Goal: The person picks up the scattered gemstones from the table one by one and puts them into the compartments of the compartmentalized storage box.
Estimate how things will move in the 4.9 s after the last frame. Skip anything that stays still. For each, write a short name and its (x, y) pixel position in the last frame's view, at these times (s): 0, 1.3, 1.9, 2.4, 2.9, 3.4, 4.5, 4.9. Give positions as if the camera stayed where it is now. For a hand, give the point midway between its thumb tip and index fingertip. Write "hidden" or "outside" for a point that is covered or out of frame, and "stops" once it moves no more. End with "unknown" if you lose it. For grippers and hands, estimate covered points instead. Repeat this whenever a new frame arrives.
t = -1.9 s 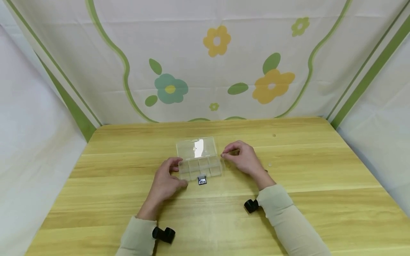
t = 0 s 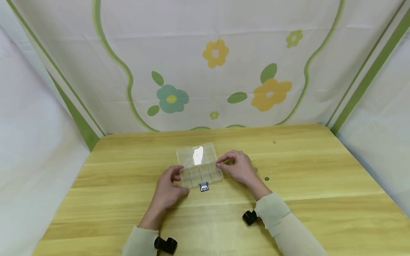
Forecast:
right hand: (217, 165) (218, 164) (218, 164) (218, 164) (220, 163) (227, 157) (232, 163) (234, 167)

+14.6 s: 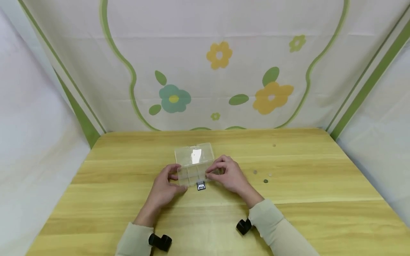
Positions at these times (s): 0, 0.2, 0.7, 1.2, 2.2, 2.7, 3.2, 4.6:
right hand: (206, 176) (206, 176) (206, 175) (206, 176) (207, 177) (207, 177) (209, 175) (246, 157)

